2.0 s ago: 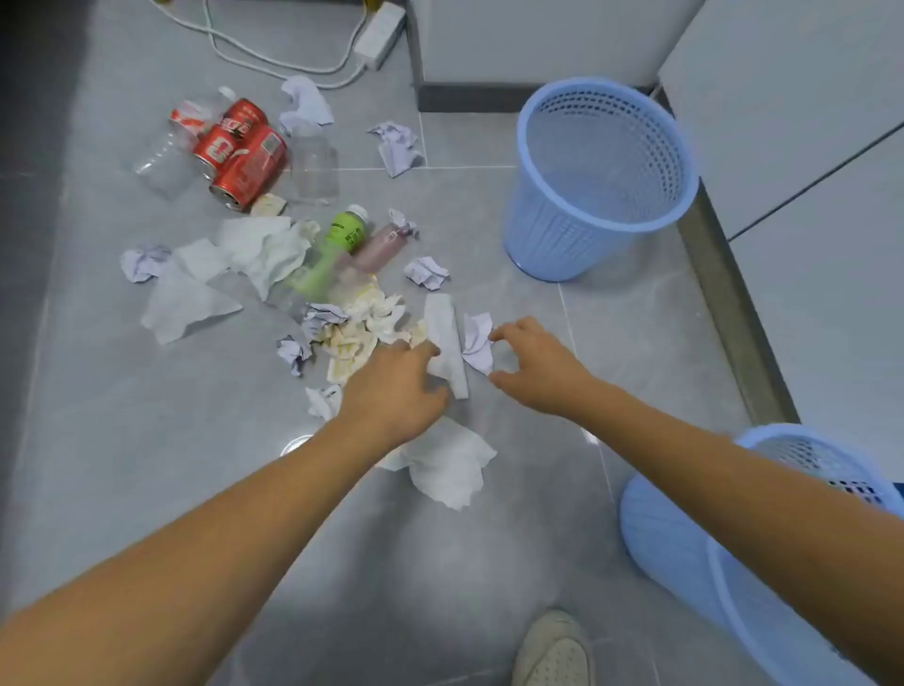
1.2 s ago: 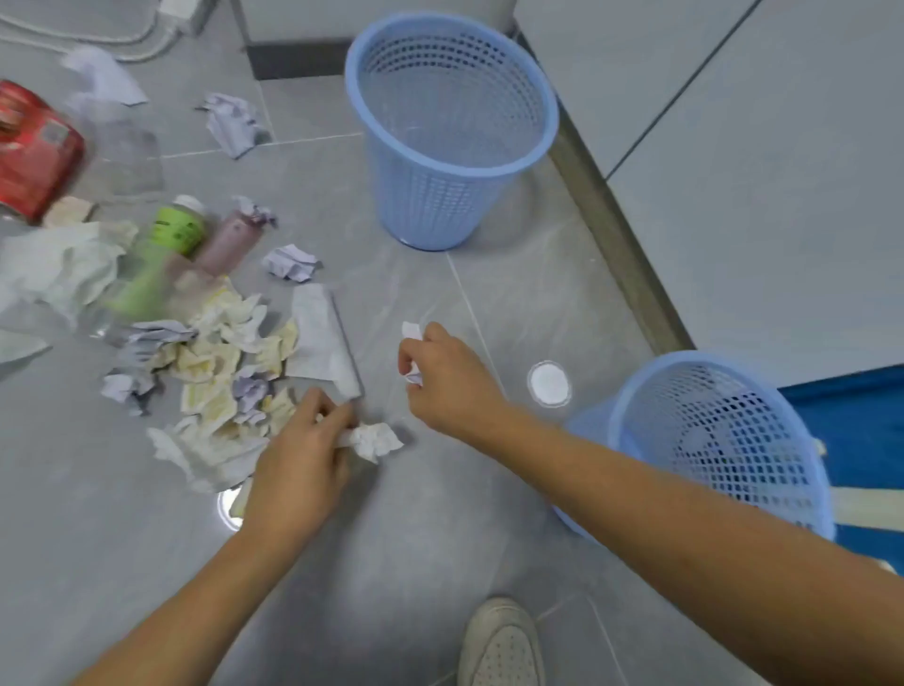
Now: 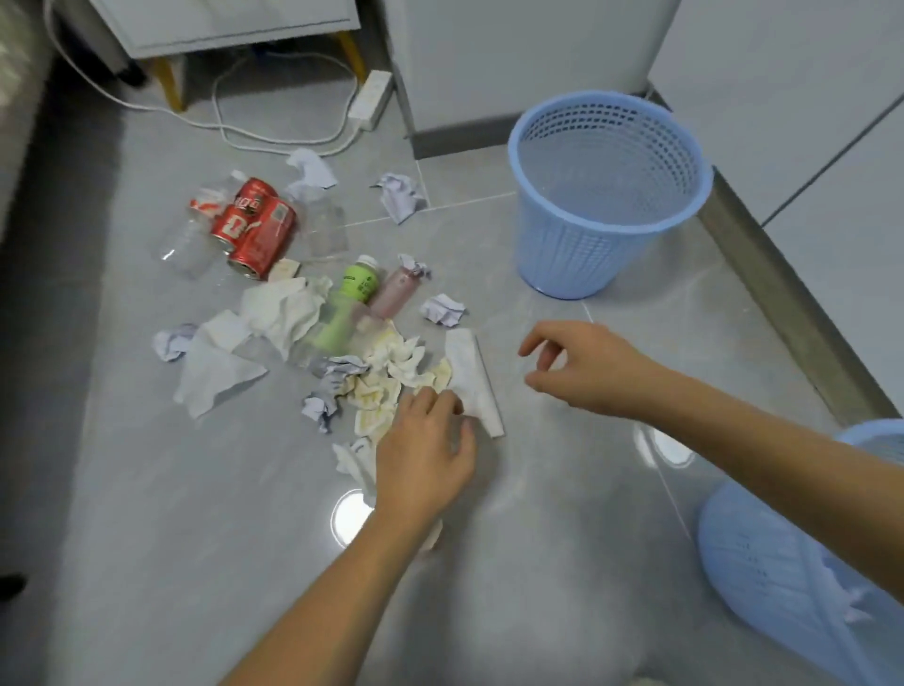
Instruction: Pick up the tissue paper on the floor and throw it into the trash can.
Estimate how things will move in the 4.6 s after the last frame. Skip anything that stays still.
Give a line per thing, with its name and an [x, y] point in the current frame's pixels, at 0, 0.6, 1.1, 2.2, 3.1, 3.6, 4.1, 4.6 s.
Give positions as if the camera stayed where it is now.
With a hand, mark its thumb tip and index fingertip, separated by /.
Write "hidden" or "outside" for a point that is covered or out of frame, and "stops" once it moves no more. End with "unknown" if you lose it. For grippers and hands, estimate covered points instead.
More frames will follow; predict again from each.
long folded white tissue: [472, 379] [491, 413] [586, 362] hidden hidden hidden hidden hidden
wrinkled white tissue: [356, 463] [402, 480] [415, 511] [415, 511] [390, 516] [626, 435] outside hidden
yellow-stained tissue: [435, 376] [435, 376] [435, 376] [435, 376] [463, 436] [741, 402] hidden hidden
left hand: [466, 426]/[460, 420] [374, 482]/[386, 457] [461, 386]/[472, 376] [467, 515]/[448, 499] [387, 530]/[382, 525] [561, 433]/[564, 420] outside [653, 450]/[653, 438]
right hand: [527, 377]/[521, 358] [485, 419]/[479, 387] [561, 375]/[562, 359] [482, 465]/[471, 426] [474, 447]/[463, 432] [704, 413]/[726, 407] outside [835, 462]/[868, 435]

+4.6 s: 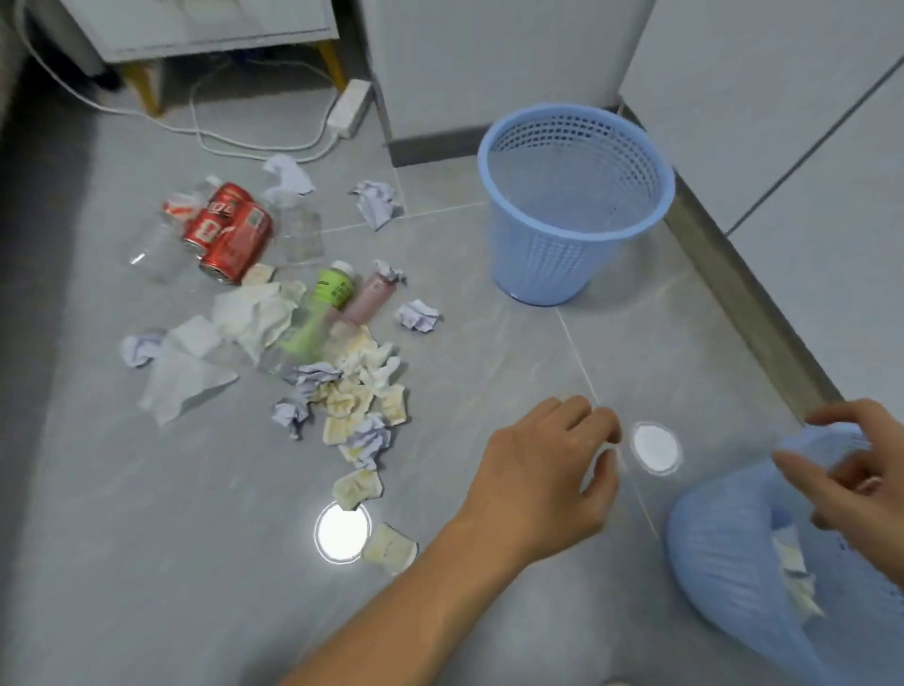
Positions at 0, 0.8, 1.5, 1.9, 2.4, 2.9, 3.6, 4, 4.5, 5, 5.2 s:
blue mesh trash basket: [798, 559] [693, 334] [655, 349] stops
small yellowish tissue square: [390, 549] [390, 549] [394, 526] [396, 511] [660, 346] hidden hidden hidden hidden hidden hidden
crumpled lavender paper: [369, 438] [360, 450] [353, 460] [406, 430] [698, 328] hidden hidden hidden hidden hidden hidden
crumpled lavender paper: [291, 413] [291, 413] [291, 413] [291, 413] [291, 413] [291, 413] [291, 413] [305, 427] [366, 317] hidden hidden
wad of white and lavender tissue: hidden hidden [378, 381] [378, 381] [378, 381] [378, 381] [369, 395] [329, 412] [484, 343] [712, 365] hidden
left hand: [610, 451]/[611, 439] [411, 428]/[412, 422] [390, 593]/[401, 548] [400, 515]/[399, 516] [685, 337]/[679, 296] [384, 503]/[372, 480] [309, 480]/[300, 477] [311, 437]/[307, 415] [370, 329]/[378, 292] [694, 342]/[713, 269] [495, 370]/[491, 352]
right hand: [784, 462]/[816, 436] [540, 353]/[562, 294] [367, 463]/[353, 443] [422, 436]/[418, 428] [708, 355]/[731, 297] [403, 430]/[392, 402] [386, 397]/[361, 378] [347, 412]/[309, 393] [468, 350]/[468, 310] [710, 352]/[729, 283] [562, 293]/[558, 286]

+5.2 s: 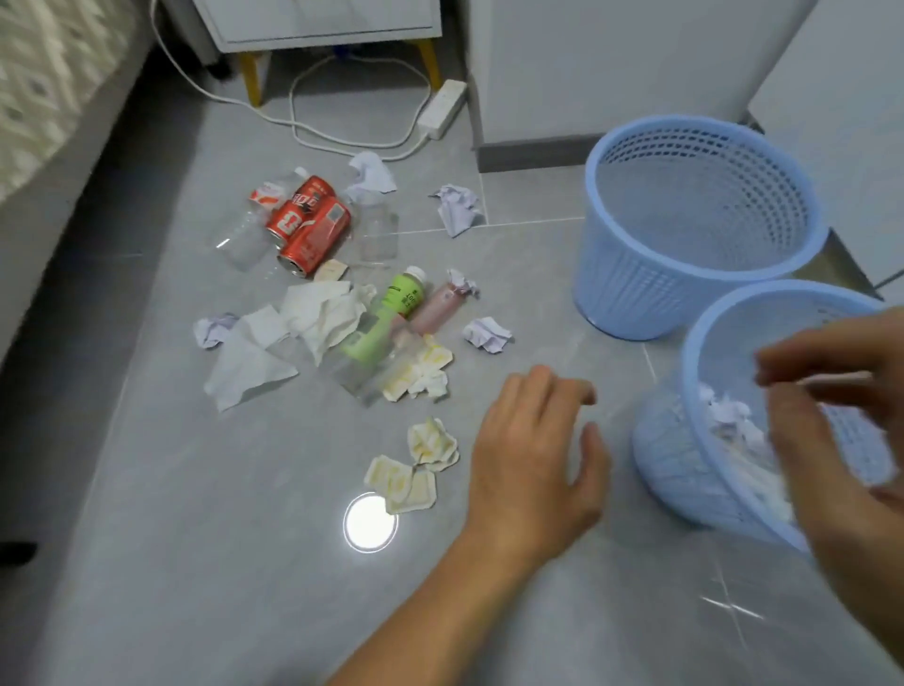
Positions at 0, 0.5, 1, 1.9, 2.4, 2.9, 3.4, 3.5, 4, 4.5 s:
flat yellow-stained tissue: [400, 484] [406, 482] [434, 453] hidden hidden hidden hidden hidden hidden hidden
crumpled yellow-stained tissue: [432, 443] [423, 447] [530, 448] hidden hidden hidden hidden hidden hidden hidden
crumpled lavender paper: [487, 335] [487, 335] [487, 335] [487, 335] [470, 335] [450, 396] [492, 426] [502, 433] outside hidden
yellow-stained tissue piece: [417, 366] [417, 366] [417, 366] [417, 366] [421, 363] [422, 425] [474, 441] [470, 437] outside hidden
small white tissue scrap: [431, 383] [431, 383] [431, 383] hidden hidden [395, 423] [402, 452] [406, 469] [865, 368] hidden
left hand: [589, 427]/[587, 404] [440, 504]/[406, 462] [445, 463]/[450, 460] [467, 413]/[471, 399] [439, 411]/[442, 376] [416, 471]/[417, 460] [396, 479]/[396, 477] [391, 486]/[393, 484] [796, 382]/[816, 374] [426, 334]/[424, 336]
right hand: [747, 377]/[732, 362] [437, 463]/[410, 444] [531, 465]/[525, 450] [495, 382]/[481, 358] [477, 365]/[461, 322] [456, 423]/[435, 412] [506, 438]/[494, 438] [503, 436]/[491, 435] outside [491, 339]/[477, 312]

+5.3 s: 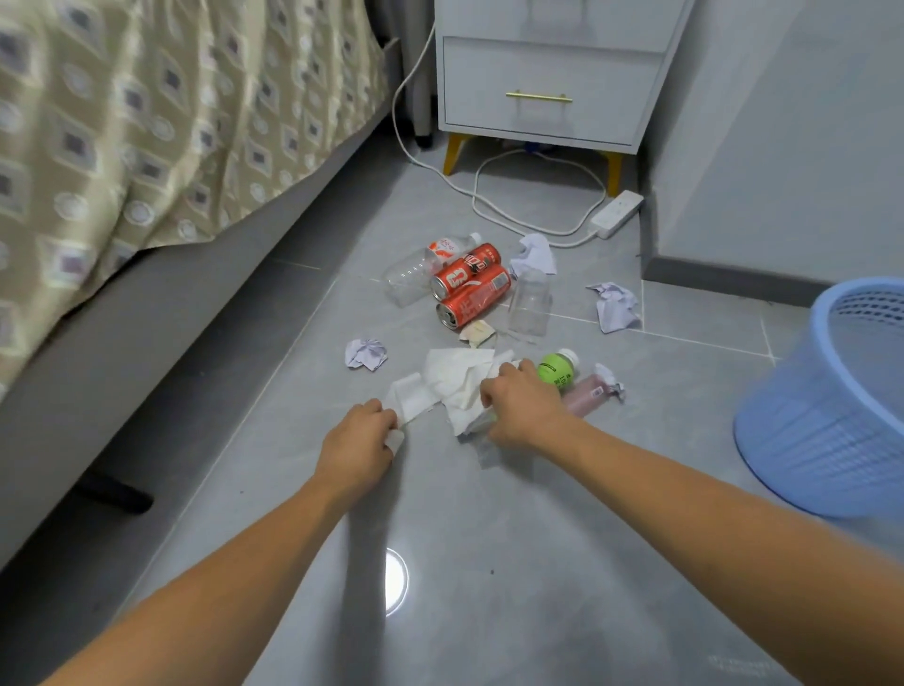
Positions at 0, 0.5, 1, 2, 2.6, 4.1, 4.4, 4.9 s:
large clear plastic cup: [487, 419] [499, 400] outside hidden hidden hidden hidden hidden
large crumpled white tissue: [466, 382] [478, 376] outside hidden hidden hidden hidden hidden
large flat white tissue: [403, 403] [387, 392] outside hidden hidden hidden hidden hidden
left hand: [376, 446]/[388, 434] [369, 414]/[367, 406] outside [486, 404]/[485, 394] [450, 425]/[460, 408] outside unknown
right hand: [488, 431]/[489, 404] [505, 385]/[504, 384] outside [612, 467]/[610, 453] [623, 394]/[603, 376] outside unknown

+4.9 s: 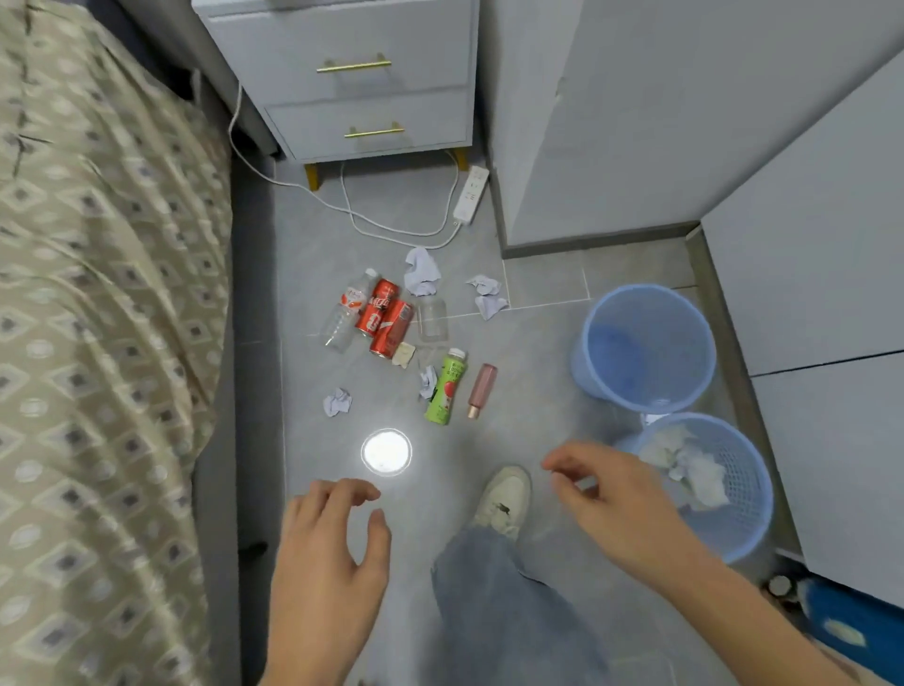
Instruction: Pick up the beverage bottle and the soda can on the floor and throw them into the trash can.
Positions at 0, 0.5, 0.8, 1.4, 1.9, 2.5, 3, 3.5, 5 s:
green drink bottle: [446, 386] [446, 386] [447, 386] [465, 381] [626, 334] [617, 362] stops
small pink bottle: [482, 389] [482, 389] [482, 389] [512, 381] [661, 365] hidden hidden [617, 351] [617, 351]
crumpled lavender paper: [336, 403] [336, 403] [336, 403] [336, 403] [336, 403] [336, 403] [343, 406] [354, 418] hidden
left hand: [379, 516]/[381, 501] [430, 354]/[428, 351] [458, 377]/[441, 369] [484, 377]/[470, 362] [633, 331]/[638, 302] [590, 315]/[586, 291] [353, 400]/[340, 384] [353, 407]/[350, 402] [403, 358]/[401, 349]
right hand: [555, 483]/[543, 482] [514, 397]/[511, 391] [483, 393]/[497, 393] [501, 387]/[514, 382] [672, 367]/[675, 359] [632, 344]/[644, 331] [419, 388]/[430, 371] [427, 393]/[425, 386] [446, 377]/[451, 366]

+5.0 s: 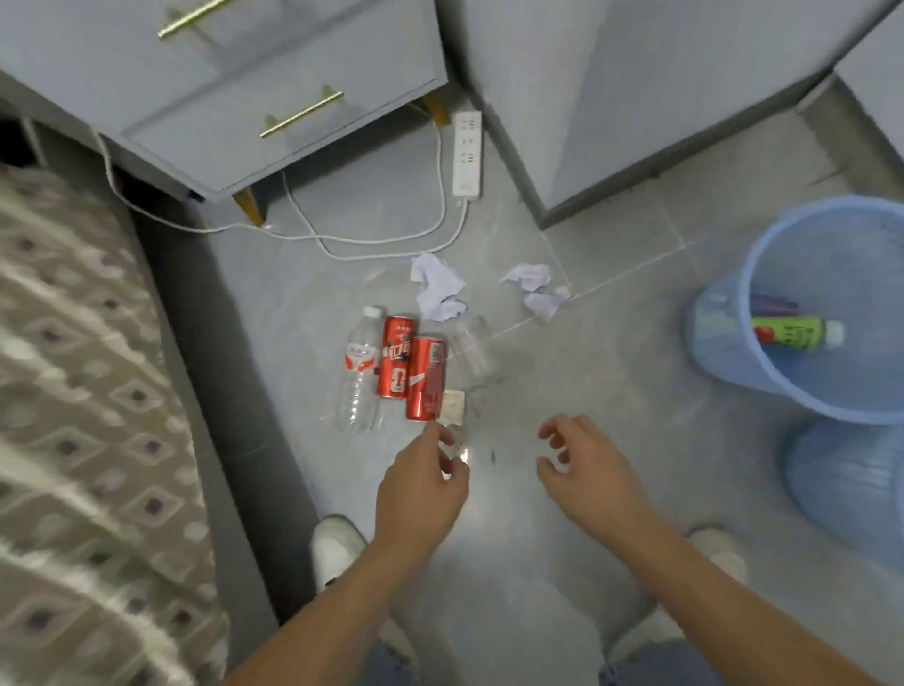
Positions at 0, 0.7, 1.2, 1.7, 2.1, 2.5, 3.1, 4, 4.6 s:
red soda can with large lettering: [397, 356] [387, 340] [398, 347] [562, 291] [886, 262] [812, 267] [812, 267] [812, 267] hidden
red soda can with barcode: [427, 378] [414, 376] [429, 397] [766, 381] [901, 330] [804, 355] stops
clear water bottle with red label: [360, 371] [360, 371] [360, 371] [360, 371] [360, 371] [360, 371] [360, 371] [460, 339] [889, 240]
small clear plastic container: [476, 349] [476, 349] [476, 349] [476, 349] [476, 349] [476, 349] [476, 349] [621, 384] outside
left hand: [465, 458]/[458, 445] [397, 360]/[382, 343] [408, 359]/[377, 343] [607, 328]/[576, 257] outside [801, 322]/[792, 287] [332, 396]/[299, 383] [501, 388]/[472, 337] outside/[844, 241]
right hand: [541, 462]/[540, 441] [404, 365]/[429, 352] [404, 395]/[438, 373] [752, 397]/[868, 331] outside [888, 338]/outside [445, 428]/[450, 397] [595, 404]/[648, 337] outside

